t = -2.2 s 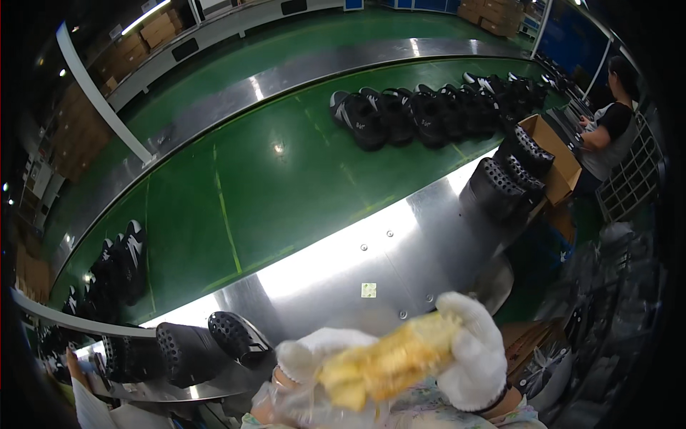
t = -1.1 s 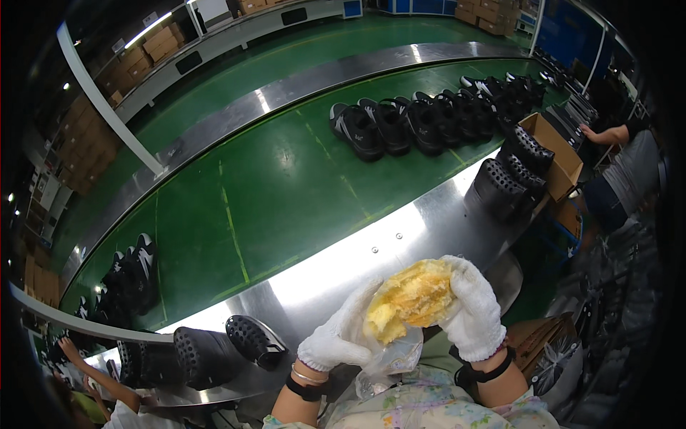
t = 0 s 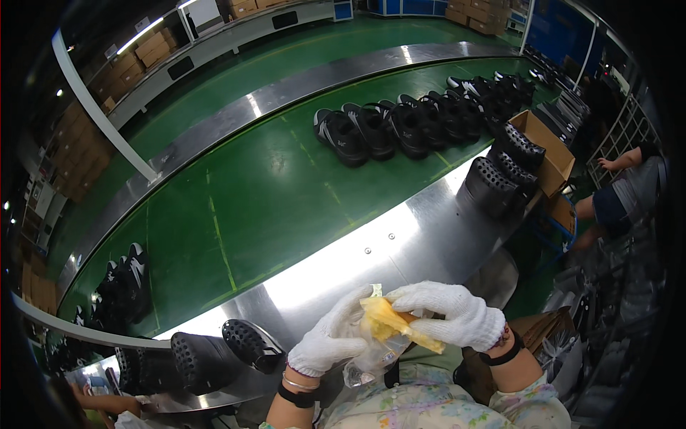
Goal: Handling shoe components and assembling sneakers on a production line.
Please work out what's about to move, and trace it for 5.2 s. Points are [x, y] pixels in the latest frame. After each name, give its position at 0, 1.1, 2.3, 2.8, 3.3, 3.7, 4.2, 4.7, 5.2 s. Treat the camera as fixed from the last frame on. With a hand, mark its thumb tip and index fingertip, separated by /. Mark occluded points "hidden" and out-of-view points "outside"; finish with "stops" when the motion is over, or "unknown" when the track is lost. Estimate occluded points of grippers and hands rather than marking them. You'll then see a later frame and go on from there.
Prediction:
yellow cake in paper liner: [392, 320] [398, 325] [400, 310] [401, 311] [416, 303] [446, 287] [492, 284] [566, 328] [557, 352]
small clear plastic wrapper: [373, 358] [369, 343] [371, 331] [371, 333] [376, 333] [365, 317] [378, 274] [426, 289] [415, 314]
left hand: [368, 348]/[369, 290] [369, 329]/[375, 307] [357, 308]/[358, 294] [363, 320]/[358, 297] [361, 319]/[359, 298] [346, 310]/[341, 293] [364, 282]/[346, 259] [423, 285]/[420, 272] [402, 280]/[409, 285]
right hand: [414, 323]/[397, 303] [405, 324]/[394, 300] [408, 308]/[388, 293] [405, 311]/[390, 299] [418, 300]/[394, 292] [463, 270]/[426, 271] [512, 269]/[473, 257] [583, 323]/[561, 297] [573, 347]/[557, 320]

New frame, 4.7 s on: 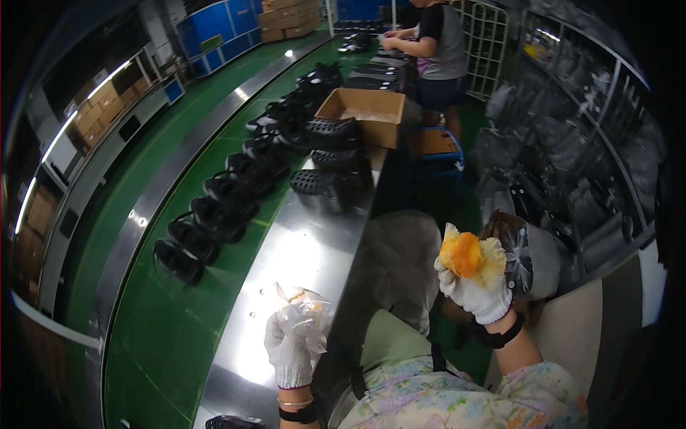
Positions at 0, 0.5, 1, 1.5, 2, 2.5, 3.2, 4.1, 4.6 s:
yellow cake in paper liner: [471, 255] [481, 277] [373, 255] [286, 229] [287, 214] [285, 219] [250, 218] [253, 315] [253, 315]
small clear plastic wrapper: [305, 316] [307, 342] [237, 324] [172, 290] [132, 262] [137, 284] hidden [215, 320] [251, 347]
pair of black and grey sneakers: [187, 250] [187, 250] [187, 250] [184, 255] [111, 239] [118, 252] stops
left hand: [298, 316]/[293, 306] [276, 325]/[287, 323] [200, 277]/[181, 256] [209, 252]/[209, 254] [124, 245]/[119, 248] [124, 269]/[124, 263] [245, 227]/[229, 205] [197, 306]/[198, 305] [242, 327]/[249, 325]
right hand: [493, 233]/[448, 230] [500, 260]/[461, 252] [387, 230]/[345, 246] [290, 198]/[267, 222] [289, 183]/[274, 206] [281, 190]/[271, 212] [240, 197]/[238, 202] [253, 275]/[256, 268] [218, 293]/[217, 292]

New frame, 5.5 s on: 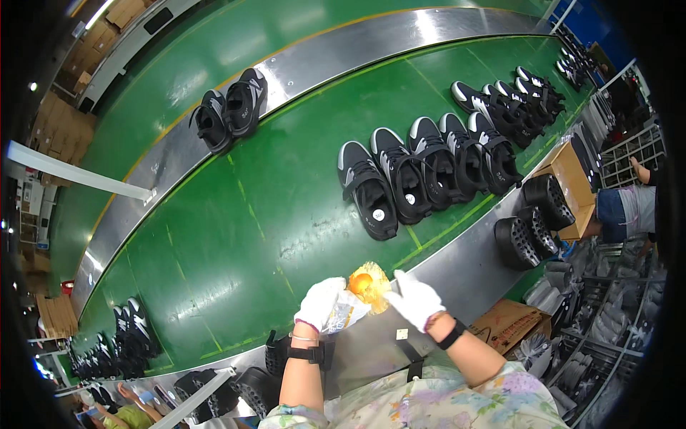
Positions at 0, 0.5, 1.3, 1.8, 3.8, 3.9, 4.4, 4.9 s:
yellow cake in paper liner: [369, 286] [370, 284] hidden hidden [536, 379] [524, 363] [505, 356] [531, 389]
small clear plastic wrapper: [347, 312] [341, 314] hidden hidden hidden [471, 423] [431, 408] outside
left hand: [342, 287]/[344, 282] [358, 288]/[360, 283] unknown
right hand: [387, 293]/[397, 280] [380, 298]/[383, 288] [522, 410]/[510, 405] [554, 425]/[550, 421] [559, 386]/[555, 372] [546, 374]/[547, 356] [533, 362]/[530, 349] [555, 388]/[553, 379]

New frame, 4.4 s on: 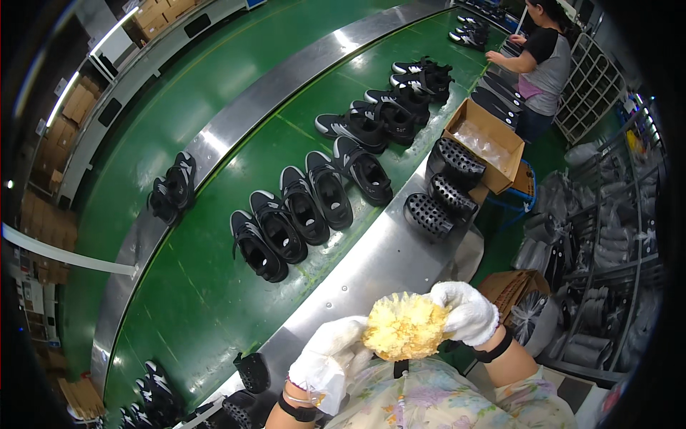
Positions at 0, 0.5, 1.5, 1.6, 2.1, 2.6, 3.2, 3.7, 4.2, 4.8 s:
yellow cake in paper liner: [405, 326] [432, 355] [505, 414] [451, 400] [450, 346] [416, 330] [386, 314] [401, 314] [449, 273] [474, 272]
small clear plastic wrapper: [327, 384] [360, 416] hidden hidden [384, 395] [382, 369] [381, 344] [399, 319] [440, 281] [451, 323]
left hand: [362, 337]/[367, 322] [378, 383]/[392, 370] [376, 370]/[384, 355] [369, 372]/[376, 357] [388, 357]/[398, 349] [407, 343]/[414, 338] [376, 302]/[381, 300] [363, 345]/[362, 335] [312, 337]/[301, 327] [426, 364]/[428, 351]
right hand: [448, 324]/[437, 312] [472, 348]/[457, 338] [510, 382]/[489, 395] [500, 372]/[489, 364] [489, 360]/[490, 349] [549, 407]/[539, 405] [398, 348]/[396, 335] [412, 329]/[405, 320] [438, 282]/[436, 276] [475, 283]/[471, 273]

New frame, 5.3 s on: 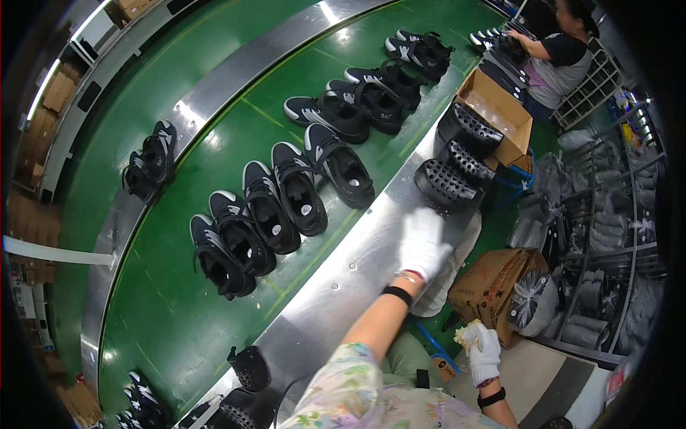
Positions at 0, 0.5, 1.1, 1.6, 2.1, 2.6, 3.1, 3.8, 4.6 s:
yellow cake in paper liner: [467, 335] [470, 341] [462, 328] [469, 321] [459, 313] [457, 315] [459, 315] [467, 336] [540, 353]
small clear plastic wrapper: [472, 339] [481, 334] hidden hidden hidden hidden [467, 306] [476, 330] [536, 344]
left hand: [449, 243]/[438, 219] [441, 329]/[443, 316] [321, 282]/[319, 277] [185, 326]/[185, 335] [256, 307]/[262, 307] [272, 314]/[276, 310] [271, 312]/[272, 321] [293, 305]/[294, 294] [552, 321]/[540, 338]
right hand: [474, 345]/[475, 326] [483, 343]/[483, 326] [475, 324]/[473, 310] [480, 320]/[475, 305] [479, 306]/[468, 296] [472, 310]/[464, 297] [474, 315]/[469, 300] [476, 337]/[477, 323] [553, 363]/[560, 354]

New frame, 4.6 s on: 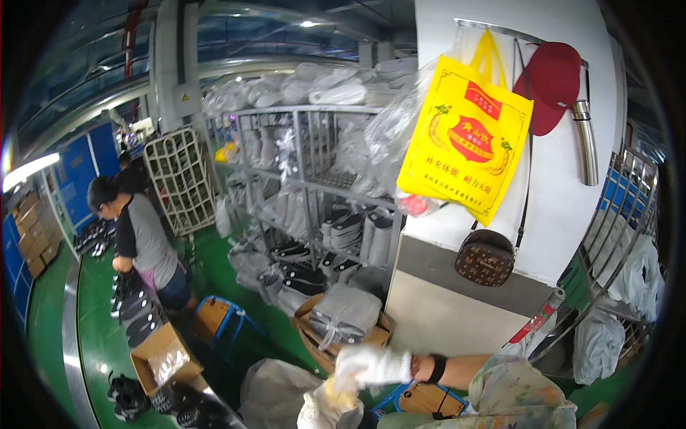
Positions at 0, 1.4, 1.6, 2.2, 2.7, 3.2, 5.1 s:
yellow cake in paper liner: [339, 395] [441, 171] [416, 132] [426, 43] [471, 70] [515, 77] hidden
small clear plastic wrapper: [325, 405] [462, 159] [440, 122] [438, 41] [488, 78] [548, 80] hidden
large clear plastic bag with trash: [402, 145] [358, 109] [351, 102] [327, 121] [427, 157] [449, 189] [449, 189]
left hand: [304, 392]/[333, 381] [335, 49]/[327, 44] [343, 31]/[333, 28] outside [475, 180]/[479, 167] [411, 123]/[391, 98] [346, 298]/[337, 303]
right hand: [351, 377]/[339, 375] [457, 161]/[451, 159] [435, 129]/[428, 121] [429, 47]/[427, 46] [473, 80]/[472, 78] [541, 84]/[537, 72] [285, 274]/[251, 258]

